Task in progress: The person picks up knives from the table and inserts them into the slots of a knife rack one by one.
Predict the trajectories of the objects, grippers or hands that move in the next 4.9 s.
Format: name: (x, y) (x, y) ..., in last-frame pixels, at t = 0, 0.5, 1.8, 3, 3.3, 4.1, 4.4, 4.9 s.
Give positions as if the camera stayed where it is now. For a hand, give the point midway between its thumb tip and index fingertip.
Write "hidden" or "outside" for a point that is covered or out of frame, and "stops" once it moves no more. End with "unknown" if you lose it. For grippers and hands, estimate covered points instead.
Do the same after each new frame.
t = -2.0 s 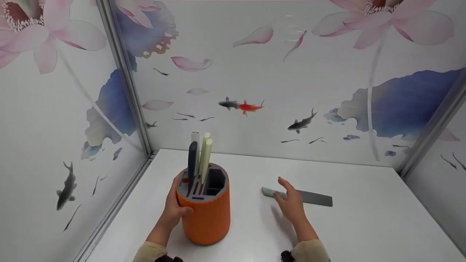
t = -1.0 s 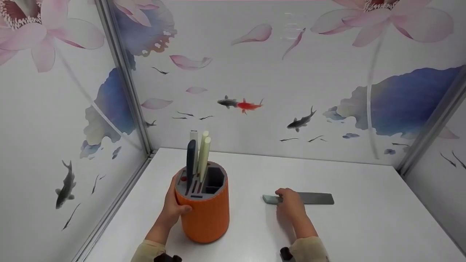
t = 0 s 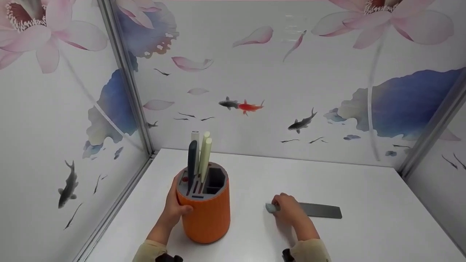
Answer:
cleaver with light blue handle: (304, 210) (305, 212) (278, 184) (273, 194) (274, 192) (277, 190) (281, 189) (274, 184)
right hand: (276, 209) (274, 205) (276, 180) (283, 175) (292, 174) (308, 172) (317, 171) (312, 172)

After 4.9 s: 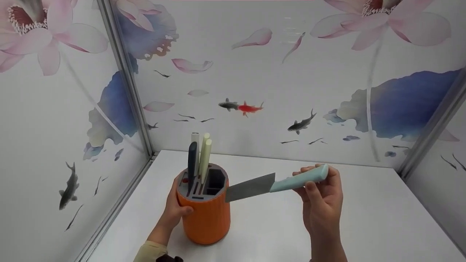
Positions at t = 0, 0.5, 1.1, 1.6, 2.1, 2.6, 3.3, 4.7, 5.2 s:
cleaver with light blue handle: (274, 185) (264, 174) (246, 171) (233, 160) (218, 161) (216, 165) (226, 161) (209, 173) (206, 175)
right hand: (311, 173) (303, 163) (281, 156) (261, 141) (229, 145) (228, 150) (246, 138) (216, 160) (212, 165)

